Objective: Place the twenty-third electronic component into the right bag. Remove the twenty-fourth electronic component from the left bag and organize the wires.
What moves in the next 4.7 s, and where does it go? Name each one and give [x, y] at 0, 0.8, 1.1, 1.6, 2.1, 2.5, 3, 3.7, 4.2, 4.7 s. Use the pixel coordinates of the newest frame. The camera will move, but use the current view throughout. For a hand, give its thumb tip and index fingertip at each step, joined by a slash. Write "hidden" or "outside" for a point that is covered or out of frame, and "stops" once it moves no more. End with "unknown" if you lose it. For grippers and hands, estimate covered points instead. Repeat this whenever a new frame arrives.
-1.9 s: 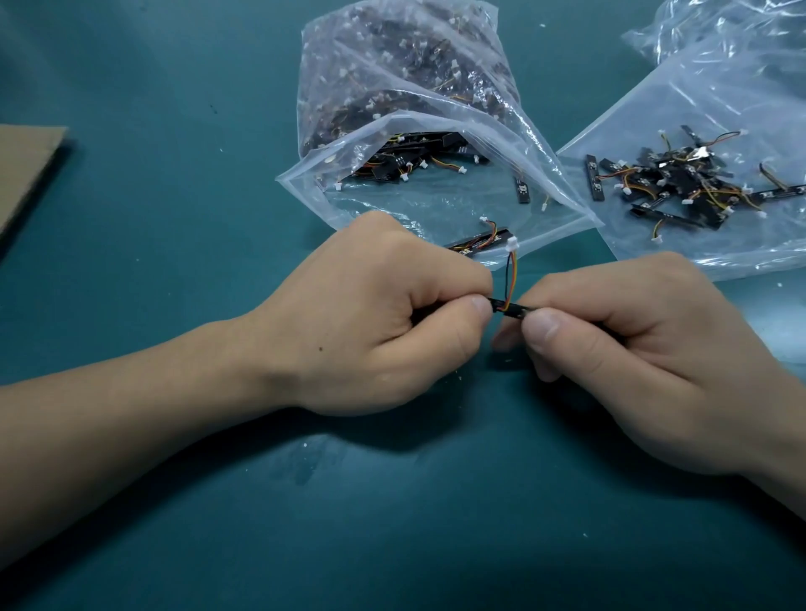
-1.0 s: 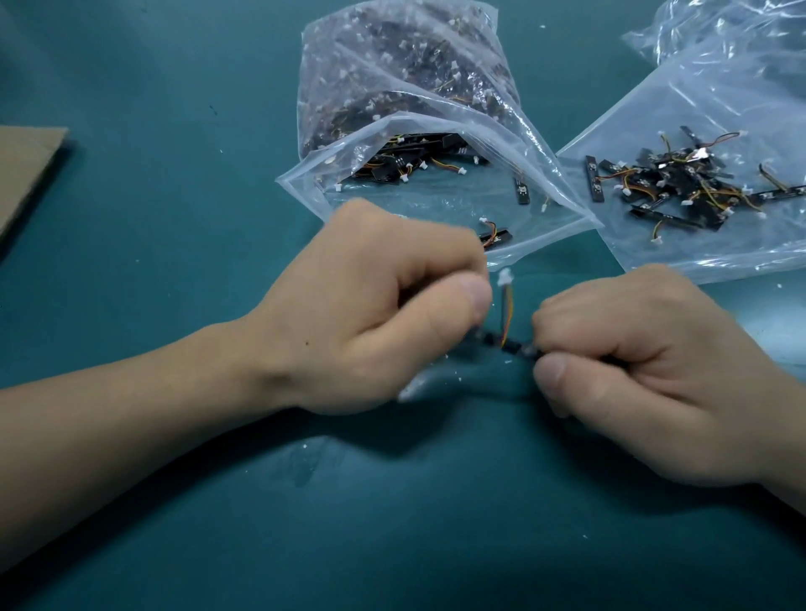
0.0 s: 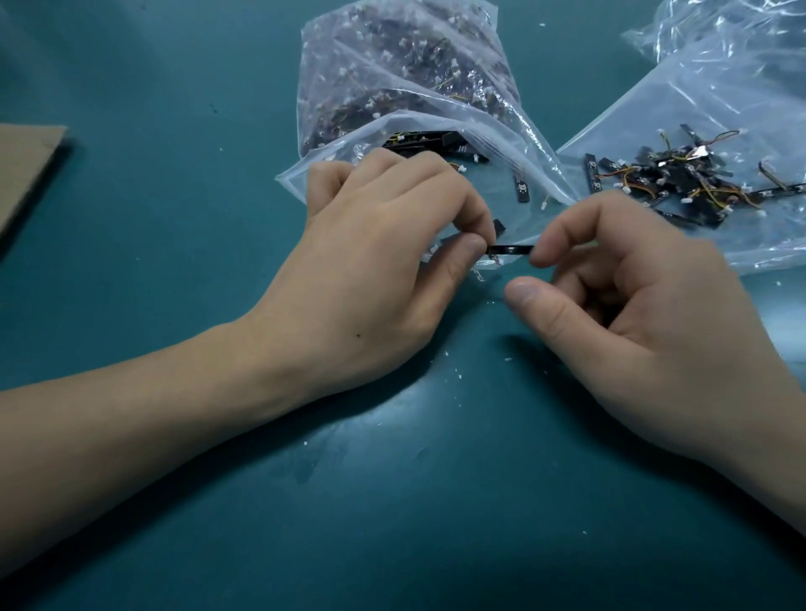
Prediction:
black circuit strip with orange wires: [496, 249] [496, 309] [503, 301] [506, 300] [513, 296] [515, 294] [504, 296] hidden hidden hidden
black circuit strip with orange wires: hidden [493, 228] [493, 228] [493, 228] [493, 228] [493, 228] [493, 228] [483, 235] [512, 254] [529, 257]
left hand: [475, 232]/[479, 238] [462, 292]/[462, 318] [475, 282]/[468, 304] [469, 278]/[461, 302] [479, 269]/[467, 296] [487, 274]/[476, 295] [471, 264]/[452, 294] [461, 267]/[471, 268] [468, 246]/[488, 232] [481, 253]/[487, 246]
right hand: [515, 290]/[543, 269] [514, 311]/[522, 347] [519, 302]/[519, 341] [526, 303]/[530, 348] [533, 300]/[528, 342] [538, 299]/[533, 343] [545, 305]/[546, 351] [599, 207]/[543, 286] [542, 264]/[559, 255] [530, 279]/[535, 257]

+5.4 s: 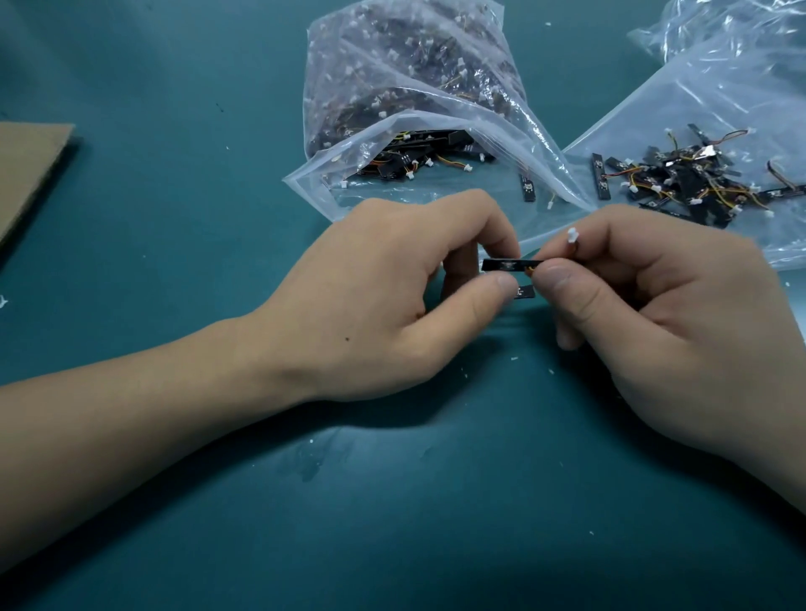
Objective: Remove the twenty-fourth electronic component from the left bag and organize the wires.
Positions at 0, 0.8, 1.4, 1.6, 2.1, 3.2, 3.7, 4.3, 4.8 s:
black circuit strip with orange wires: [526, 265] [527, 275] [519, 280] [520, 281] [520, 274] [516, 272] [514, 274] [511, 280] [513, 274]
left hand: [502, 268]/[499, 256] [499, 268]/[472, 288] [489, 274]/[471, 297] [486, 275]/[475, 295] [484, 267]/[468, 290] [483, 262]/[463, 292] [488, 255]/[462, 292] [485, 252]/[452, 293] [492, 253]/[469, 290]
right hand: [548, 261]/[542, 279] [537, 280]/[535, 291] [532, 279]/[524, 292] [536, 285]/[519, 298] [541, 282]/[520, 280] [539, 274]/[534, 263] [532, 275]/[512, 264] [527, 291]/[517, 278] [538, 275]/[514, 275]

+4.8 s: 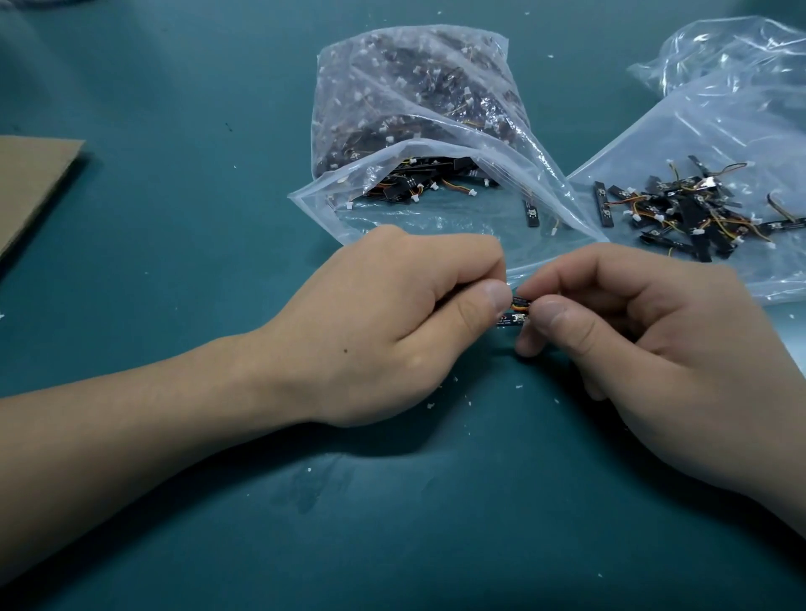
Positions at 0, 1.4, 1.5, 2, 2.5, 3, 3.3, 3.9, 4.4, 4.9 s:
black circuit strip with orange wires: [519, 301] [493, 278] [495, 277] [517, 270] [523, 295] [517, 312] [515, 321] [518, 321] stops
left hand: [497, 280]/[474, 316] [523, 291]/[512, 293] [522, 291]/[510, 293] [516, 298]/[518, 299] [507, 317]/[490, 340] [501, 322]/[459, 344] [501, 327]/[458, 348] [504, 326]/[476, 351] [507, 325]/[476, 350] [510, 322]/[482, 346]
right hand: [544, 304]/[519, 302] [531, 300]/[528, 319] [529, 302]/[529, 322] [536, 301]/[537, 330] [537, 287]/[544, 303] [538, 294]/[521, 286] [535, 307]/[534, 333] [539, 310]/[535, 335] [538, 313]/[538, 337] [541, 306]/[542, 329]

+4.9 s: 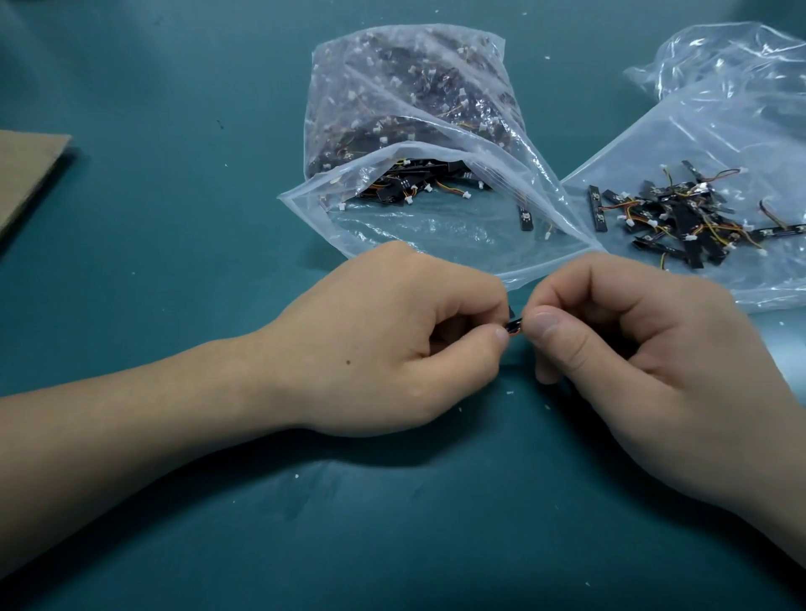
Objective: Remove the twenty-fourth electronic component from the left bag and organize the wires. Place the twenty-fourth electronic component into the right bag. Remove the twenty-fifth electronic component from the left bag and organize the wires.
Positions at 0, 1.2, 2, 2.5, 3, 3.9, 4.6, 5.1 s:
black circuit strip with orange wires: hidden [489, 328] [524, 277] [519, 298] [528, 304] [526, 301] [574, 312] [523, 291]
left hand: [501, 328]/[473, 352] [483, 329]/[465, 317] [513, 286]/[472, 315] [500, 297]/[488, 331] [493, 295]/[493, 325] [483, 296]/[478, 325] [518, 320]/[522, 304] [498, 325]/[474, 332]
right hand: [532, 313]/[533, 335] [519, 336]/[493, 328] [558, 277]/[545, 304] [543, 300]/[538, 327] [526, 336]/[518, 316] [530, 325]/[522, 315] [502, 343]/[508, 358] [563, 276]/[547, 312]

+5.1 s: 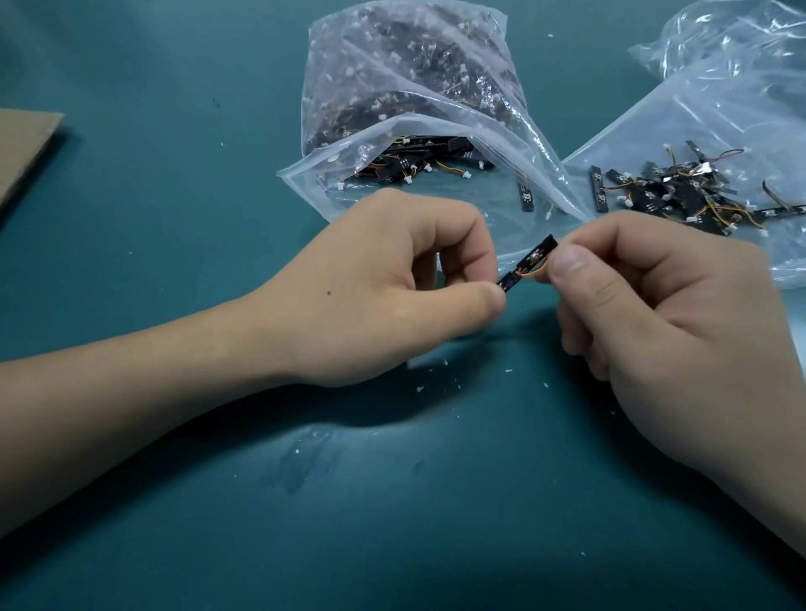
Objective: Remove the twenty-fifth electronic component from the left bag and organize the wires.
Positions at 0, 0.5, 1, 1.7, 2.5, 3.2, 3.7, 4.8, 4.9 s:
black circuit strip with orange wires: [524, 267] [519, 284] [515, 295] [516, 290] [519, 279] [516, 275] [507, 290] [514, 292] [522, 282]
left hand: [499, 303]/[475, 309] [495, 311]/[471, 316] [495, 319]/[471, 320] [488, 311]/[459, 315] [488, 282]/[477, 287] [495, 272]/[490, 280] [485, 292]/[471, 294] [482, 283]/[486, 292] [482, 274]/[485, 283]
right hand: [564, 252]/[548, 289] [541, 279]/[520, 272] [542, 277]/[523, 293] [532, 289]/[519, 289] [546, 277]/[529, 294] [522, 291]/[524, 326] [520, 295]/[528, 333] [539, 293]/[531, 331] [534, 300]/[539, 347]

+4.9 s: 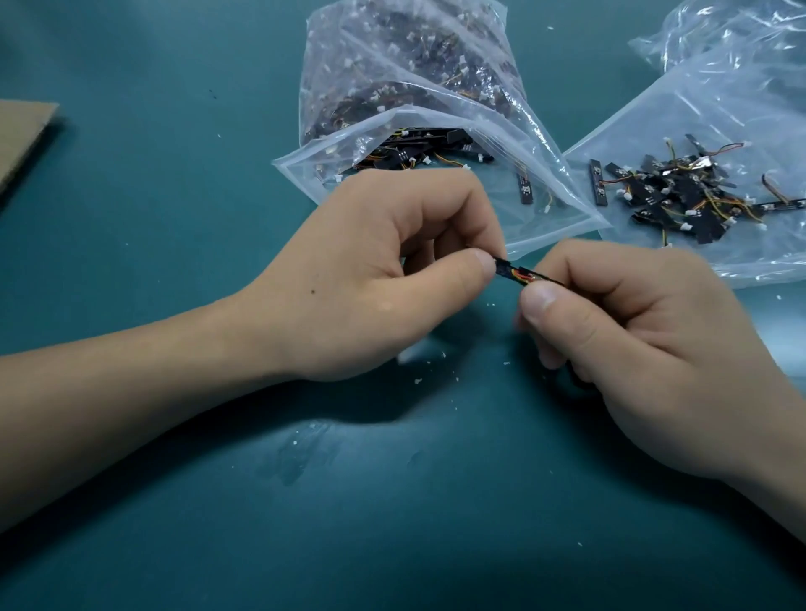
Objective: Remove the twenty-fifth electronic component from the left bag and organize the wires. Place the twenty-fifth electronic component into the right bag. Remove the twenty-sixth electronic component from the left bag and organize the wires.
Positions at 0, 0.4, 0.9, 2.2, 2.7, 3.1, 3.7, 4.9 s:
black circuit strip with orange wires: [520, 273] [652, 120] hidden hidden hidden hidden hidden hidden
black circuit strip with orange wires: hidden hidden hidden [509, 265] [516, 250] [516, 277] [509, 286] [520, 289]
left hand: [480, 265]/[483, 275] [445, 225]/[478, 199] [469, 256]/[443, 190] [500, 257]/[511, 250] [493, 244]/[510, 230] [493, 263]/[505, 275] [485, 274]/[491, 299] [502, 270]/[505, 285]
right hand: [532, 291]/[536, 340] [662, 158]/[560, 204] [496, 323]/[483, 333] [544, 249]/[518, 307] [531, 256]/[537, 315] [524, 279]/[539, 334] [515, 286]/[538, 338] [537, 282]/[550, 345]

